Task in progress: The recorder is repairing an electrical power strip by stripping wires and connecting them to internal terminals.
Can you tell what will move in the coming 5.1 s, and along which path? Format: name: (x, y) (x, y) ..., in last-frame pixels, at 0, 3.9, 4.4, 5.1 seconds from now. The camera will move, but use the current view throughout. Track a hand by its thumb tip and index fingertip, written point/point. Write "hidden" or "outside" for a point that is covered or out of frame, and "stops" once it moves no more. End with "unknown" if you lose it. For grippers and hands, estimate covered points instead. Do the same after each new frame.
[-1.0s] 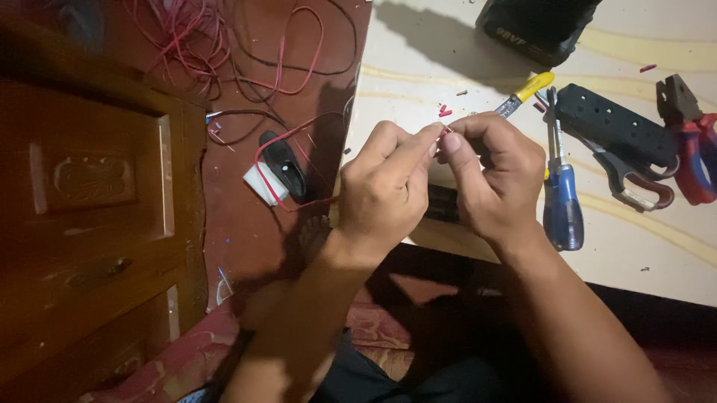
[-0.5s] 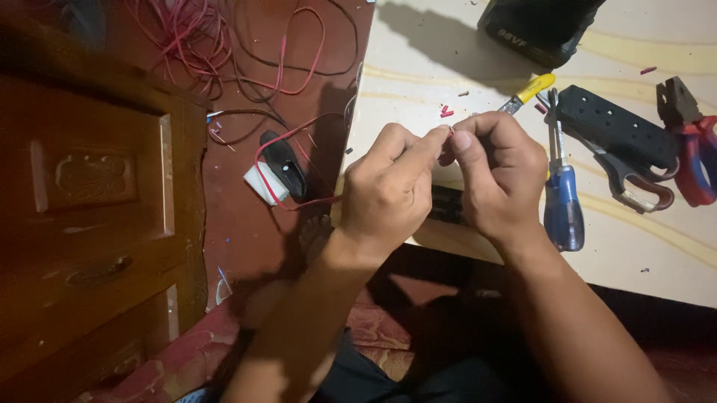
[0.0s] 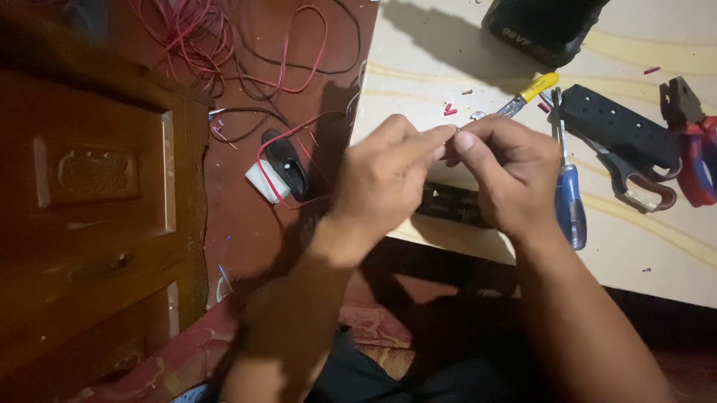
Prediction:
blue-handled screwdriver: (569, 185) hidden hidden (514, 168)
black power strip base with brass terminals: (450, 204) (466, 184) (473, 189) (475, 186)
red electrical cord: (260, 153) (265, 140) stops
left hand: (429, 147)/(448, 124) (439, 158)/(432, 148) (437, 160)/(445, 154) (447, 158)/(447, 153)

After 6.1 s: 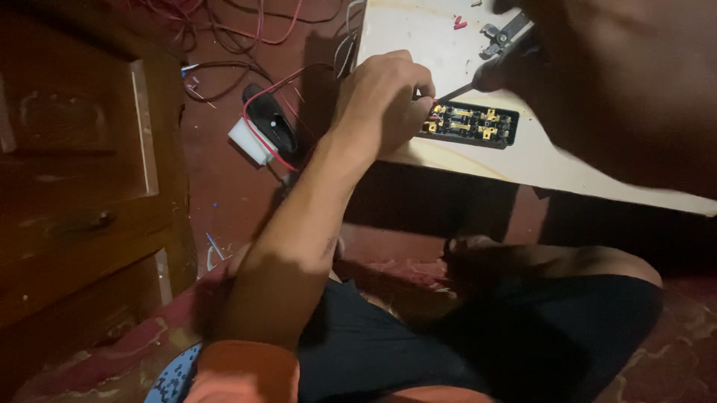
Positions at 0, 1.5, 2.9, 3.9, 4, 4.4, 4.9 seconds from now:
blue-handled screwdriver: (491, 76) (523, 64) (551, 54) (533, 50) (526, 51) (541, 46) (540, 31)
black power strip base with brass terminals: (457, 122) (468, 110) (466, 109) (469, 108) (470, 107) (472, 110) (465, 109)
red electrical cord: (247, 106) (280, 83) (271, 90) (275, 90) (275, 90) (277, 91) (267, 94)
left hand: (425, 101)/(426, 99) (438, 87)/(443, 79) (437, 92)/(442, 85) (444, 113)/(445, 90) (447, 114)/(448, 86) (440, 126)/(448, 90) (438, 121)/(445, 88)
right hand: (507, 86)/(502, 51) (535, 26)/outside (544, 57)/outside (558, 56)/outside (563, 59)/(554, 6) (550, 52)/(572, 4) (538, 49)/outside

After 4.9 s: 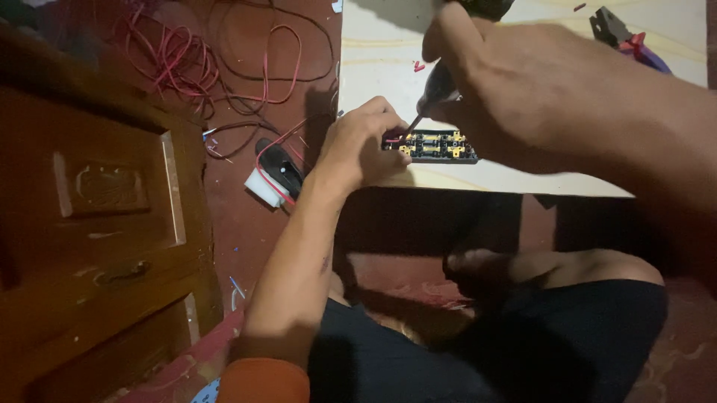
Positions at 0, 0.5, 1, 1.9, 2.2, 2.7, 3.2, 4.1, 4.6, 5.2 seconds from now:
blue-handled screwdriver: (437, 87) (439, 95) (437, 85) (495, 61) (495, 61) (495, 61) (495, 61) (495, 61) (495, 61) (522, 33)
black power strip base with brass terminals: (427, 146) (435, 144) (433, 142) (437, 141) (433, 136) (427, 140) (427, 137) (426, 137) (433, 136) (436, 132)
left hand: (406, 159)/(406, 131) (411, 159)/(407, 126) (408, 159)/(406, 125) (406, 136)/(401, 130) (405, 160)/(405, 139) (404, 161)/(405, 147) (390, 152)/(390, 127) (408, 155)/(398, 146) stops
right hand: (449, 97)/(460, 55) (467, 92)/(464, 69) (434, 103)/(433, 52) (501, 105)/(513, 87) (432, 124)/(432, 113) (421, 121)/(429, 112) (447, 145)/(443, 127) (429, 157)/(430, 145) (467, 121)/(472, 108) (583, 75)/(592, 43)

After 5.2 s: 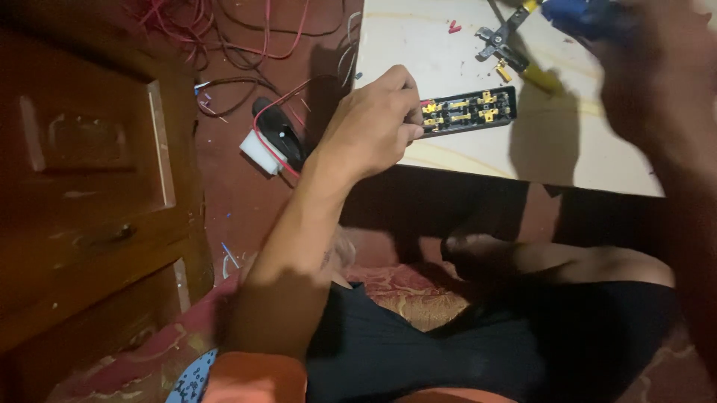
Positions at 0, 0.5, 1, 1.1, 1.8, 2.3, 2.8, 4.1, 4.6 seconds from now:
blue-handled screwdriver: (574, 13) (529, 100) (520, 103) (520, 103) (513, 110) (511, 114) (514, 113) (519, 103) (522, 107)
left hand: (420, 132)/(412, 122) (420, 132)/(417, 119) (418, 133)/(418, 120) (418, 133)/(418, 120) (422, 133)/(419, 121) (424, 134)/(426, 123) stops
right hand: (608, 71)/(627, 38) (585, 106)/(582, 55) (577, 105)/(571, 60) (573, 106)/(570, 60) (537, 117)/(537, 78) (540, 118)/(542, 80) (546, 117)/(543, 78) (543, 94)/(547, 64) (554, 93)/(557, 65)

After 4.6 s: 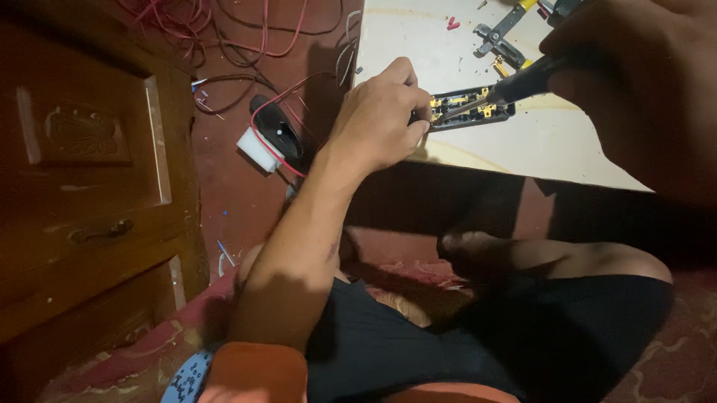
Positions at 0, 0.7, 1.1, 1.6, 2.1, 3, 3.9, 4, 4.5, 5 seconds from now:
blue-handled screwdriver: (519, 85) (496, 93) (483, 94) (469, 100) (477, 99) (467, 99) (467, 107) (486, 102) (478, 98) hidden
black power strip base with brass terminals: (456, 109) (452, 109) (450, 109) (447, 114) (449, 113) (452, 112) (444, 113) (449, 113) (449, 113) (430, 105)
red electrical cord: (251, 118) (257, 118) (254, 118) (249, 119) (249, 115) (252, 112) (248, 112) (248, 111) (244, 112) (262, 104)
left hand: (422, 125)/(424, 117) (423, 127)/(424, 118) (422, 130)/(435, 113) (419, 131)/(434, 113) (428, 133)/(432, 118) (423, 128)/(423, 112) (421, 123)/(416, 123) (423, 122)/(416, 122) (422, 123)/(417, 119) (439, 108)/(426, 78)
right hand: (556, 75)/(558, 44) (516, 100)/(513, 68) (502, 105)/(504, 58) (485, 120)/(495, 80) (505, 115)/(521, 55) (501, 87)/(529, 56) (499, 99)/(517, 43) (497, 111)/(504, 54) (516, 83)/(526, 51) (487, 105)/(459, 57)

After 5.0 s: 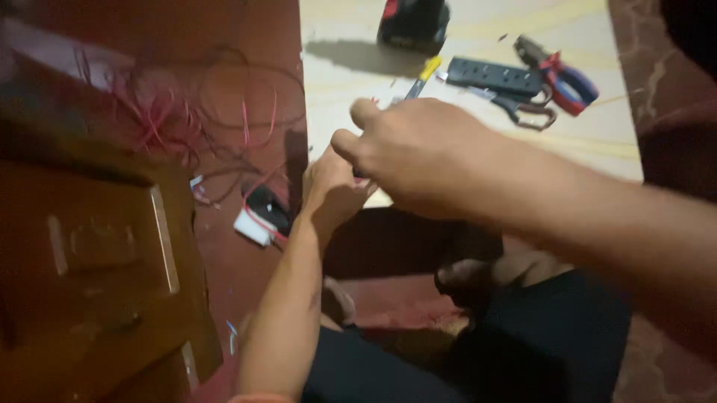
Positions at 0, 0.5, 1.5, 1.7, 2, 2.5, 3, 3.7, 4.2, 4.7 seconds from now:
black power strip base with brass terminals: (377, 173) (361, 170) (377, 172) (374, 174) (376, 174) (382, 172) (382, 174) (386, 171) (384, 173) (394, 167)
red electrical cord: (244, 201) (228, 206) (226, 206) (225, 206) (227, 205) (225, 204) (228, 204) stops
left hand: (380, 174)/(365, 155) (369, 181)/(359, 175) (370, 181)/(360, 178) stops
right hand: (384, 169)/(356, 143) (370, 163)/(369, 136) (388, 162)/(371, 135) (385, 163)/(377, 134) (377, 166)/(378, 136) (390, 162)/(371, 136) (389, 158)/(383, 129) (394, 149)/(388, 125) (384, 152)/(398, 128) (416, 144)/(384, 125)

